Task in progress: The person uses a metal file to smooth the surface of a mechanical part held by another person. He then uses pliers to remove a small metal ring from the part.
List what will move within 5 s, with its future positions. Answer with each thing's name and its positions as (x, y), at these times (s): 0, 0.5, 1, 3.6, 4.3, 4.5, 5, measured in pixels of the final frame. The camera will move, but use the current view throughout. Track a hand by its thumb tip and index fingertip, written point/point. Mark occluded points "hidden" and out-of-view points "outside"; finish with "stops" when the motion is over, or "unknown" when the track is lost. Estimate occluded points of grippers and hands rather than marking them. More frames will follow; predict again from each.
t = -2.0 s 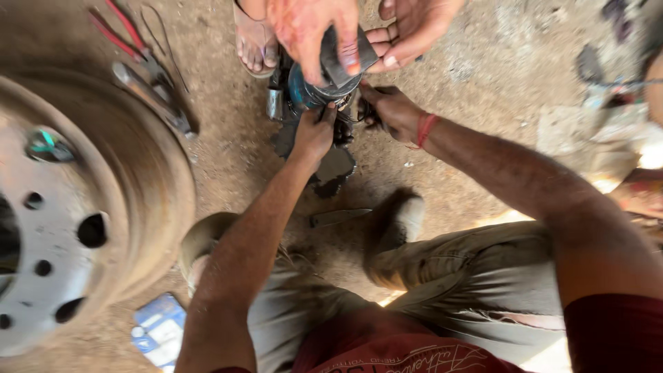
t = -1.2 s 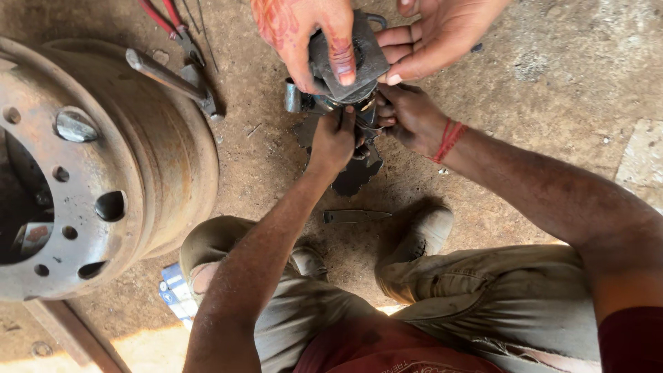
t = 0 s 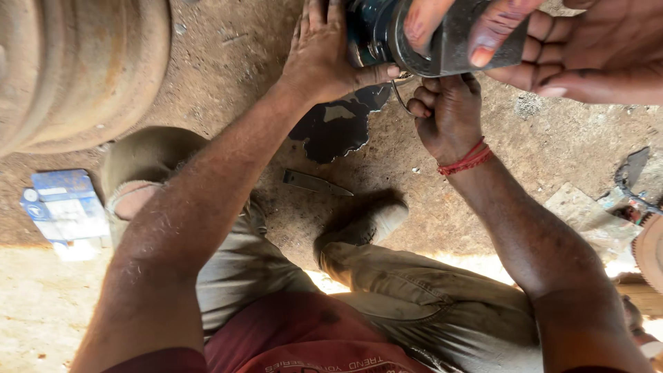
thin bent metal wire: (400, 100) (405, 104) (406, 106) (426, 72) (448, 96) (456, 104) (395, 121)
left hand: (390, 81)/outside (397, 90)/(351, 0) (393, 93)/(349, 2) (365, 60)/outside (355, 62)/outside (339, 55)/outside (327, 42)/(313, 19)
right hand: (441, 54)/(443, 68) (455, 61)/(447, 74) (461, 66)/(450, 77) (461, 51)/(451, 62) unknown

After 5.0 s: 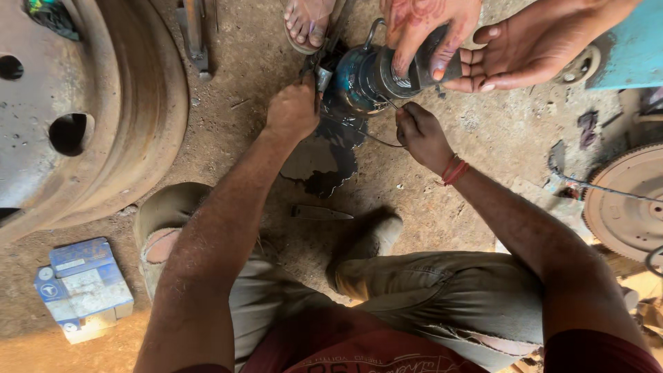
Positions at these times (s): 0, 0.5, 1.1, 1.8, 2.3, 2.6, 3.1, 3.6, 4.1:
thin bent metal wire: (385, 143) (384, 125) (383, 109) (391, 115) (388, 110) stops
left hand: (319, 98)/(306, 84) (319, 99)/(315, 92) (317, 83)/(318, 65) (322, 86)/(318, 71) stops
right hand: (397, 112)/(397, 122) (389, 98)/(388, 103) (390, 79)/(389, 96) (401, 82)/(407, 103) (402, 79)/(417, 102) stops

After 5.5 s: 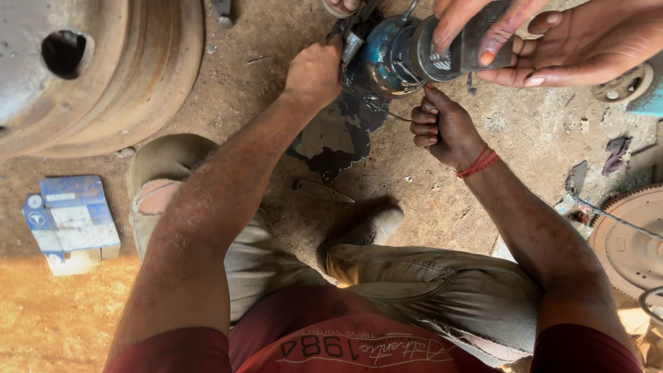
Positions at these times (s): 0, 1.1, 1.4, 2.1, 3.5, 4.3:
left hand: (333, 75)/(327, 61) (342, 67)/(330, 47) (345, 57)/(328, 22) (329, 65)/(321, 19) (349, 59)/(327, 28) (333, 41)/(329, 26)
right hand: (430, 83)/(437, 111) (422, 87)/(430, 117) (422, 88)/(428, 118) (430, 89)/(430, 114) (402, 134)/(412, 157) (400, 152)/(404, 143)

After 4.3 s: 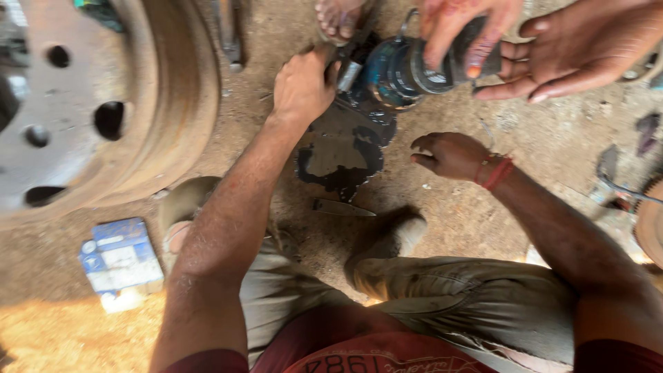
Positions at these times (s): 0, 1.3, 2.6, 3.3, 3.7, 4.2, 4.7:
dark oily rag: (647, 133) (647, 133) hidden hidden hidden hidden (617, 151)
left hand: (334, 68)/(329, 55) (316, 75)/(307, 67) (394, 217)/(397, 200) (441, 174)/(454, 156) (435, 172)/(445, 159) (430, 177)/(438, 162) (425, 177)/(430, 166)
right hand: (414, 161)/(416, 151) (412, 254)/(423, 235) (486, 329)/(491, 322) unknown

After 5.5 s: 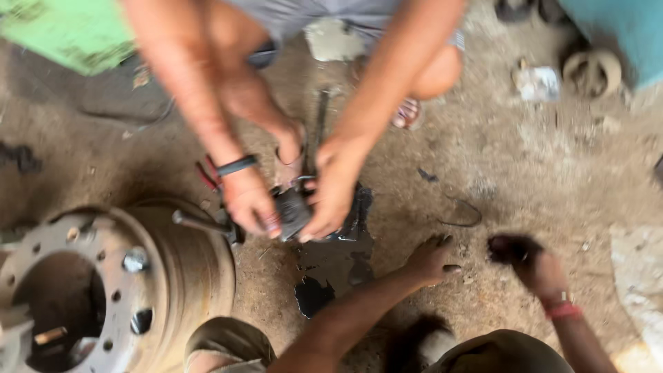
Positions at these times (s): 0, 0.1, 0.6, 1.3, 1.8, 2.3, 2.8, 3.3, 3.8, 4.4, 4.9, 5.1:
dark oily rag: (510, 249) (482, 269) (374, 274) (362, 284) (371, 275) (344, 262) (276, 212) (322, 204) (348, 228) (366, 246) (375, 206) (376, 202)
left hand: (463, 274)/(452, 234) (453, 275)/(443, 236) (366, 284)/(367, 276) (346, 281)/(355, 262) (370, 275)/(379, 275) (345, 264)/(347, 257) (279, 210)/(277, 207) (325, 207)/(320, 191) (351, 242)/(345, 234) (366, 250)/(366, 236) (345, 265)/(333, 258) (350, 282)/(338, 277)
right hand: (495, 251)/(494, 242) (475, 271)/(468, 260) (390, 278)/(383, 264) (363, 289)/(366, 276) (358, 295)/(363, 280) (359, 303)/(366, 290) (368, 304)/(369, 288) (364, 311)/(367, 298) (362, 308)/(365, 294) (357, 284)/(359, 245) (359, 198)/(366, 202) (363, 199)/(367, 188)

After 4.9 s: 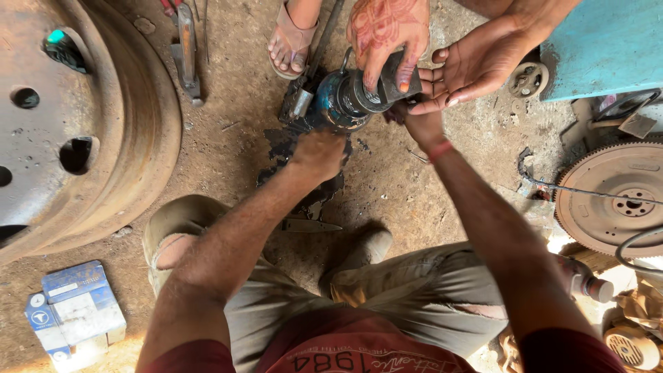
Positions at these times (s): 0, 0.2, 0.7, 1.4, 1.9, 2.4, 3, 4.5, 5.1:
dark oily rag: (397, 112) (387, 110) (342, 119) hidden hidden hidden hidden (399, 111) (482, 145)
left hand: (344, 158)/(329, 149) (332, 176)/(318, 169) (299, 119)/(296, 117) (306, 102)/(306, 98) (294, 137)/(292, 129) (291, 150)/(288, 143) (289, 146)/(286, 143) (286, 144)/(285, 139) (282, 148)/(279, 146)
right hand: (386, 99)/(388, 106) (377, 102)/(384, 94) (354, 140)/(352, 123) (388, 93)/(381, 71) (434, 63)/(413, 91) (439, 53)/(424, 93) (404, 81)/(398, 69) (392, 105)/(396, 104) (476, 140)/(482, 135)

